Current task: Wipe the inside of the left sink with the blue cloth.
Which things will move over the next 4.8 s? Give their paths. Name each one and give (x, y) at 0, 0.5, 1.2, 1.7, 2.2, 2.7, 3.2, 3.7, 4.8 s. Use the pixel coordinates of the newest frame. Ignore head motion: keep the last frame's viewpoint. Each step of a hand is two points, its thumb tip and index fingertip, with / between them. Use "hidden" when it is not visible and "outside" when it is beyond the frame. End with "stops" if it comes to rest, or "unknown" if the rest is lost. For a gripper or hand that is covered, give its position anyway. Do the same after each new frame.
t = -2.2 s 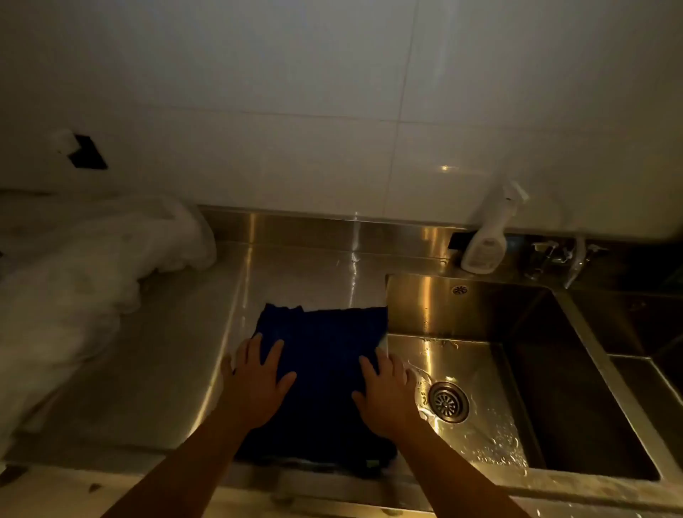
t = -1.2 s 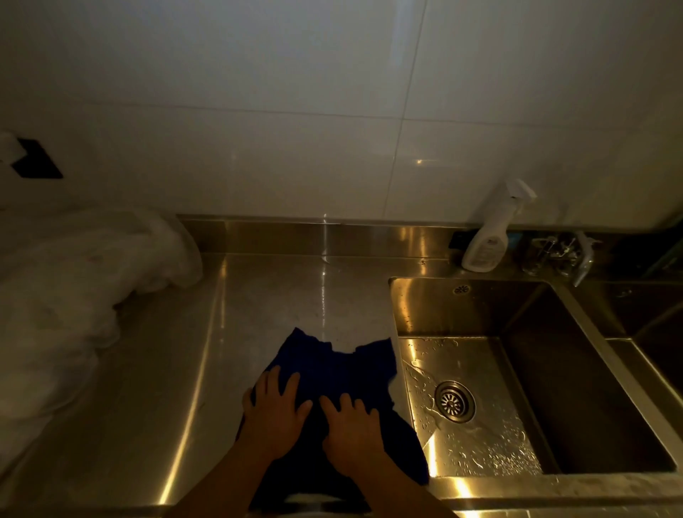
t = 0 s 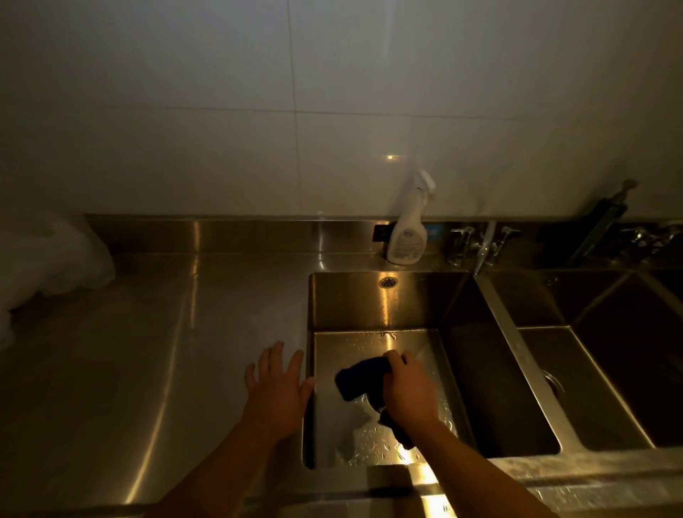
blue cloth: (376, 393) (431, 403) (460, 375) (429, 395) (423, 379) (421, 378) (427, 387) (427, 389) (433, 409)
left hand: (310, 375)/(300, 346) (358, 365)/(348, 338) (392, 351)/(373, 330) (366, 360)/(351, 342) (362, 370)/(347, 348) (361, 376)/(349, 364) (367, 374)/(352, 360) (362, 388)/(348, 376) (361, 389)/(347, 377)
right hand: (388, 364)/(384, 352) (442, 374)/(442, 368) (467, 361)/(467, 359) (417, 394)/(420, 389) (415, 378)/(403, 359) (399, 388)/(411, 364) (405, 415)/(409, 381) (408, 420)/(413, 381) (425, 428)/(419, 418)

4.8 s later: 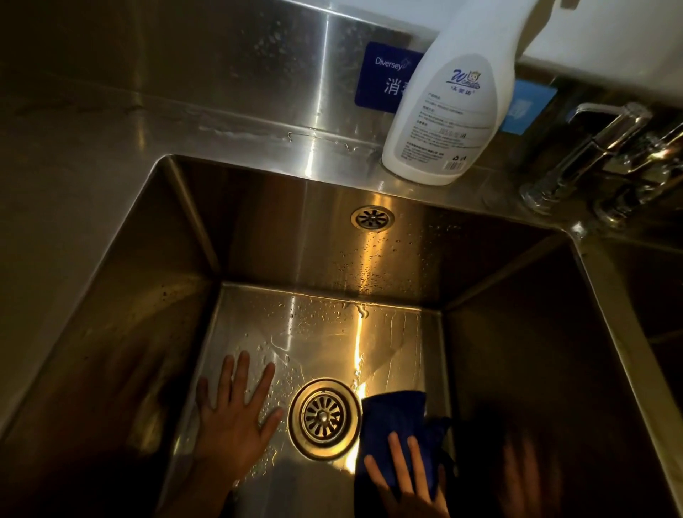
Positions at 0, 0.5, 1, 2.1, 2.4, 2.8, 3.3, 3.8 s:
blue cloth: (401, 449) (403, 391) (400, 357) (253, 334) (259, 349) (255, 360) (239, 438) (235, 466)
left hand: (279, 404)/(265, 370) (280, 407)/(264, 366) (279, 403)/(264, 371) (238, 377)/(216, 348) (266, 354)/(248, 315) (284, 365)/(264, 317) (277, 491)/(268, 418) (249, 497)/(257, 457)
right hand: (379, 484)/(373, 458) (359, 417)/(378, 357) (367, 358)/(385, 315) (208, 317)/(212, 303) (341, 350)/(348, 322) (377, 403)/(393, 366) stops

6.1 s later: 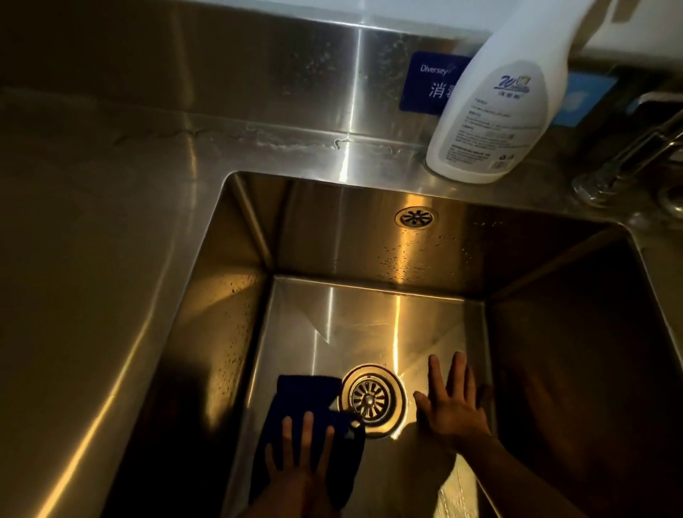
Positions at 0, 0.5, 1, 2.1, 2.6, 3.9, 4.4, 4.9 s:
blue cloth: (307, 436) (315, 453) (426, 466) (450, 375) (444, 448) (366, 331) (304, 334) (301, 352)
left hand: (335, 488)/(325, 415) (302, 355)/(295, 345) (316, 381)/(301, 338) (324, 385)/(297, 342) (324, 389)/(297, 343) (312, 349)/(299, 317) (316, 336)/(293, 302) (329, 374)/(305, 325)
right hand: (415, 390)/(435, 353) (272, 497)/(274, 473) (412, 481)/(395, 473) (418, 388)/(440, 344) outside/(419, 436) (333, 309)/(367, 286) (319, 296)/(307, 300) (418, 433)/(452, 385)

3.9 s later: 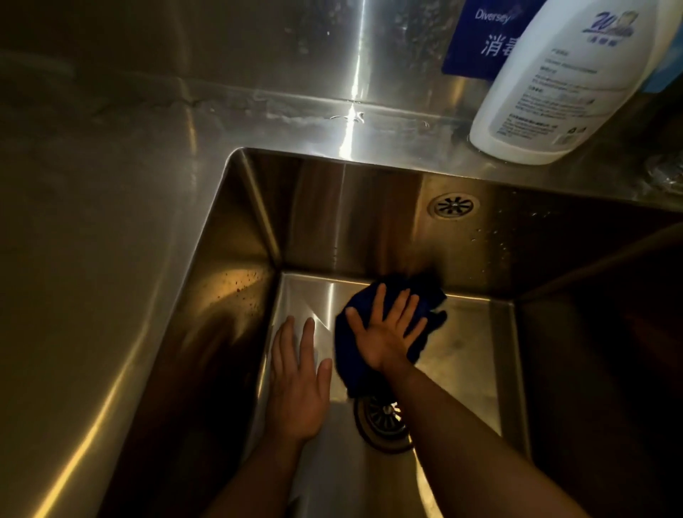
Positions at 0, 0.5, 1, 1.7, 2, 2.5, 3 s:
blue cloth: (384, 333) (318, 338) (313, 357) (305, 473) (302, 476) (363, 477) (382, 481)
left hand: (327, 356)/(312, 318) (332, 341)/(305, 302) (344, 381)/(318, 326) outside/(324, 441) outside/(333, 451) outside/(404, 443) (327, 383)/(305, 351)
right hand: (348, 309)/(385, 284) (335, 295)/(321, 299) (444, 448)/(479, 393) (439, 450)/(470, 392) (438, 449)/(471, 391) (406, 455)/(402, 413) outside/(347, 496)

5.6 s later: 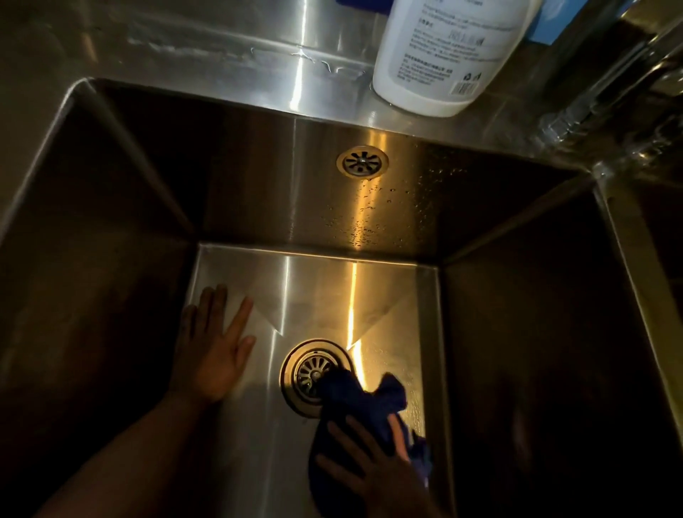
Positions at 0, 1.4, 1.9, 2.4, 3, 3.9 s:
blue cloth: (365, 440) (349, 297) (280, 297) (244, 429) (353, 462) (384, 366)
left hand: (247, 339)/(243, 303) (328, 319)/(317, 272) (276, 328)/(276, 291) (220, 474)/(245, 439) (353, 486)/(340, 455) (247, 371)/(237, 330)
right hand: (344, 486)/(325, 455) (324, 271)/(334, 248) (376, 379)/(402, 343) (376, 379)/(385, 345) (381, 376)/(389, 341) (340, 406)/(359, 336)

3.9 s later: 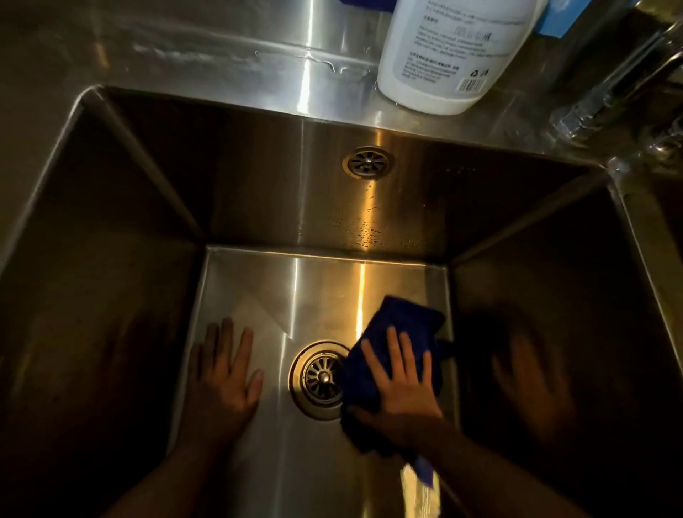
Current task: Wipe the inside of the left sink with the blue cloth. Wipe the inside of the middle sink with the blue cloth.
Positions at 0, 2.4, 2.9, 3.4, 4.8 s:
blue cloth: (393, 368) (391, 456) (310, 455) (231, 442) (351, 432)
left hand: (255, 374)/(245, 333) (256, 367)/(243, 333) (279, 378)/(267, 359) (263, 455)/(236, 440) (352, 457)/(329, 383)
right hand: (348, 409)/(366, 338) (396, 504)/(378, 471) (260, 433)/(262, 414) (350, 433)/(351, 404) (345, 442)/(338, 419)

